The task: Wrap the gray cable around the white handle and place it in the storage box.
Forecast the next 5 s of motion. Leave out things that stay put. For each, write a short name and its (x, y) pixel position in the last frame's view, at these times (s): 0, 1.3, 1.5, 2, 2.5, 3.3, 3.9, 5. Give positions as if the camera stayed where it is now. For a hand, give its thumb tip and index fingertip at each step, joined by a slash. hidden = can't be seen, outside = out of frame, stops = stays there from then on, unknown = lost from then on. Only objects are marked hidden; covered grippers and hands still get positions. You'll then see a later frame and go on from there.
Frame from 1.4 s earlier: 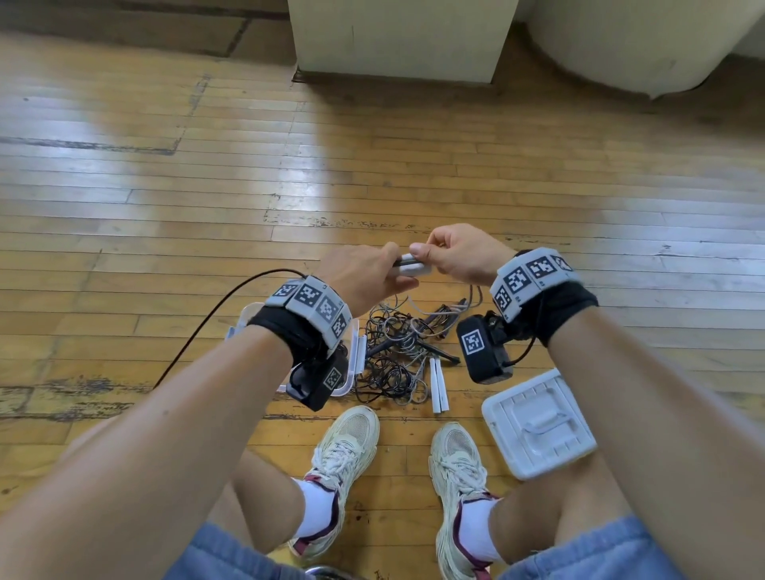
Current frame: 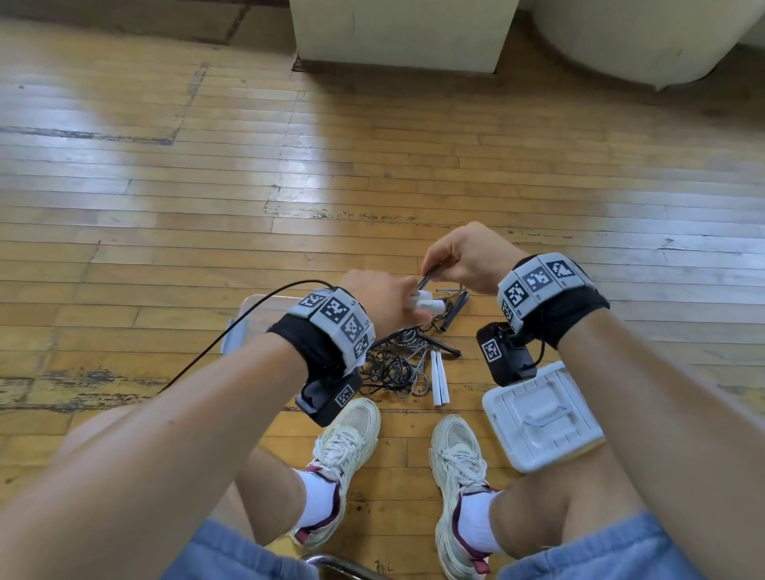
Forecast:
gray jump rope with white handles: (423, 301) (394, 243) (392, 239) (393, 226) (394, 225) (394, 226) (402, 235) (403, 269)
left hand: (427, 310)/(402, 295) (389, 252)/(380, 241) (388, 248)/(375, 234) (390, 236)/(375, 225) (391, 235)/(379, 223) (392, 210)/(399, 232) (401, 220)/(406, 235) (409, 272)/(389, 281)
right hand: (431, 274)/(420, 274) (416, 231)/(413, 259) (414, 243)/(407, 261) (406, 240)/(404, 241) (411, 218)/(399, 243) (415, 230)/(409, 247) (419, 264)/(408, 262) (409, 251)/(414, 260)

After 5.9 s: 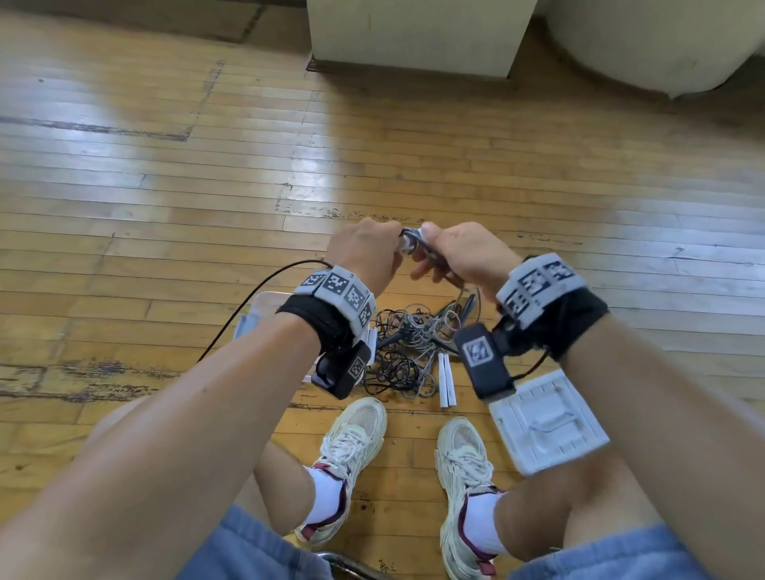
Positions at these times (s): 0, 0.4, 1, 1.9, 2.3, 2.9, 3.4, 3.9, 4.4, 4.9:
gray jump rope with white handles: (409, 242) (423, 247) (447, 223) (454, 213) (461, 222) (454, 199) (452, 202) (464, 209) (471, 211) (518, 198)
left hand: (400, 241)/(390, 243) (424, 246)/(409, 249) (450, 235)/(429, 247) (461, 219)/(472, 226) (461, 255)/(449, 215) (445, 208)/(436, 202) (447, 196)/(458, 203) (468, 245)/(451, 204) (467, 221)/(445, 227) (510, 203)/(486, 212)
right hand: (422, 225)/(414, 261) (431, 249)/(440, 270) (469, 214)/(454, 245) (472, 212)/(474, 182) (473, 210)/(476, 207) (469, 219)/(463, 225) (470, 191)/(475, 196) (480, 196)/(480, 196) (493, 230)/(485, 237) (533, 211)/(502, 223)

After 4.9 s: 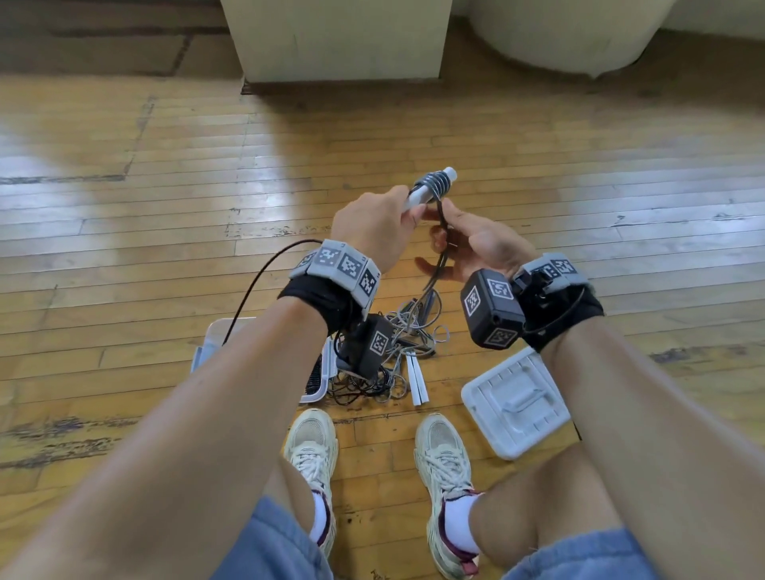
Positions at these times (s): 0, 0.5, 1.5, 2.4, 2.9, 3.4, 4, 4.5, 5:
gray jump rope with white handles: (424, 193) (411, 197) (387, 198) (375, 194) (347, 185) (345, 190) (359, 193) (346, 185) (357, 182)
left hand: (417, 198)/(399, 210) (407, 200)/(395, 208) (371, 196)/(385, 204) (364, 221)/(358, 193) (336, 195)/(341, 214) (333, 192)/(355, 204) (356, 218)/(335, 198) (343, 198)/(328, 213) (344, 190)/(360, 210)
right hand: (440, 202)/(416, 218) (420, 212)/(423, 224) (398, 197)/(407, 203) (378, 187)/(384, 172) (366, 198)/(361, 212) (362, 185)/(370, 156) (370, 189)/(380, 170) (361, 199)/(359, 207) (365, 180)/(373, 186)

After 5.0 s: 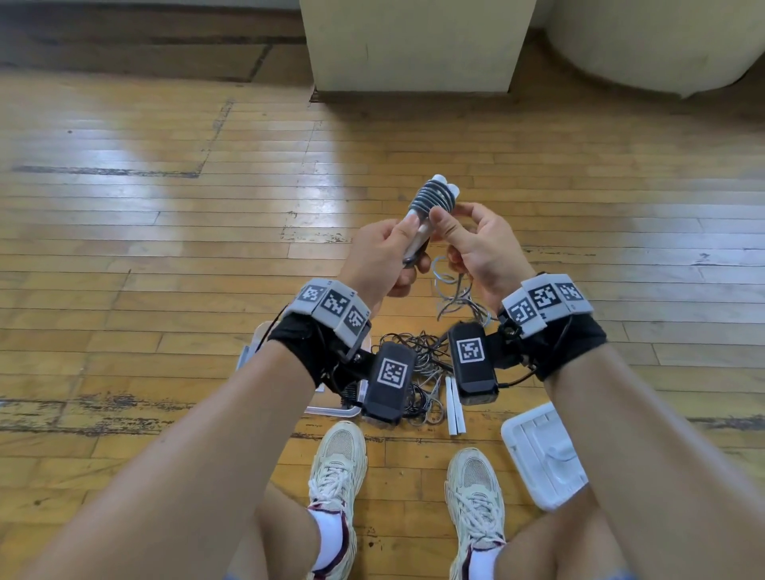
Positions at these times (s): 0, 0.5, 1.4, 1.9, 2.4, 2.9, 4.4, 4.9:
gray jump rope with white handles: (426, 209) (430, 221) (422, 213) (429, 217) (433, 219) (412, 218) (425, 220) (401, 212)
left hand: (412, 217)/(425, 238) (427, 251)/(409, 232) (407, 216)/(406, 255) (407, 207)/(439, 243) (422, 247)/(407, 229) (404, 236)/(389, 227) (428, 242)/(400, 233) (397, 228)/(383, 241)
right hand: (435, 208)/(441, 213) (430, 216)/(443, 221) (431, 228)/(435, 227) (434, 220)/(435, 213) (426, 224)/(437, 234) (428, 237)/(420, 250) (421, 215)/(428, 222) (414, 241)/(406, 245)

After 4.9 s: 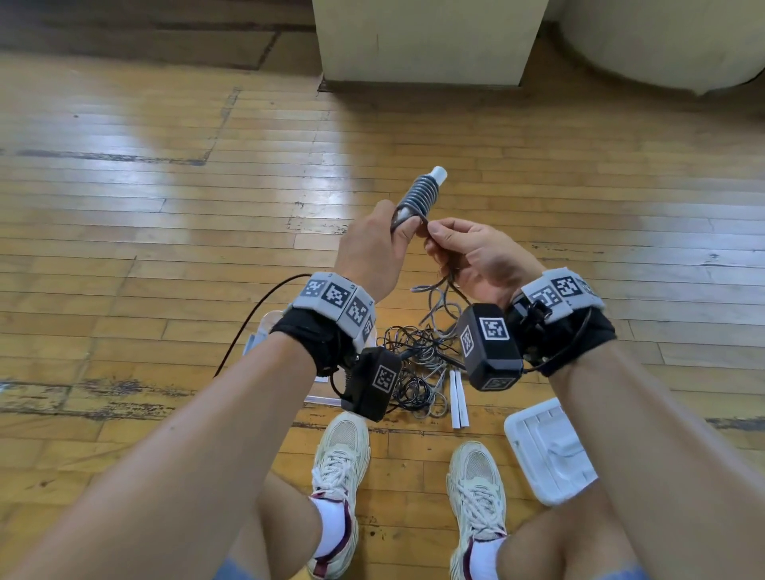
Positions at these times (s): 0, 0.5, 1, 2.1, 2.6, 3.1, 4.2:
gray jump rope with white handles: (416, 201) (434, 203) (451, 215) (306, 216) (278, 250) (333, 235) (397, 219)
left hand: (411, 217)/(396, 231) (416, 206)/(429, 239) (446, 262)/(429, 222) (322, 229)/(311, 234) unknown
right hand: (428, 231)/(421, 235) (431, 219)/(438, 229) (438, 227)/(452, 220) (471, 272)/(491, 261) (485, 286)/(484, 291) (507, 267)/(498, 269) (410, 231)/(395, 257)

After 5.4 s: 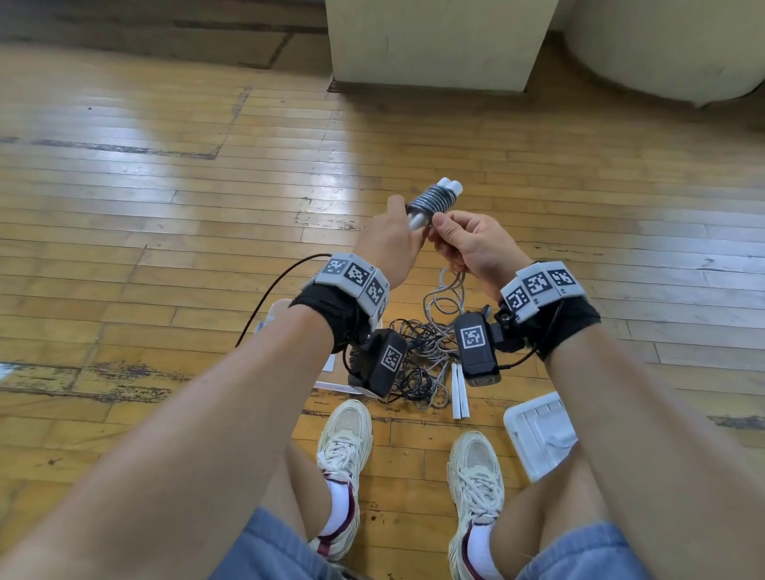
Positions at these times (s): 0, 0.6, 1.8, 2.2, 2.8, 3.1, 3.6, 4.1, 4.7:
gray jump rope with white handles: (429, 205) (435, 195) (450, 194) (448, 190) (458, 179) (463, 191) (439, 180) (457, 175) (467, 185)
left hand: (420, 224)/(406, 213) (419, 205)/(415, 217) (440, 213)/(418, 214) (432, 195)/(424, 217) (429, 183)/(451, 206) (454, 213)/(435, 212) (426, 195)/(409, 219) (434, 182)/(447, 215) (456, 214)/(441, 206)
right hand: (436, 218)/(430, 241) (437, 208)/(431, 232) (454, 205)/(450, 220) (457, 196)/(454, 214) (459, 183)/(458, 193) (463, 191)/(472, 200) (449, 200)/(443, 220) (451, 198)/(452, 207) (458, 201)/(466, 201)

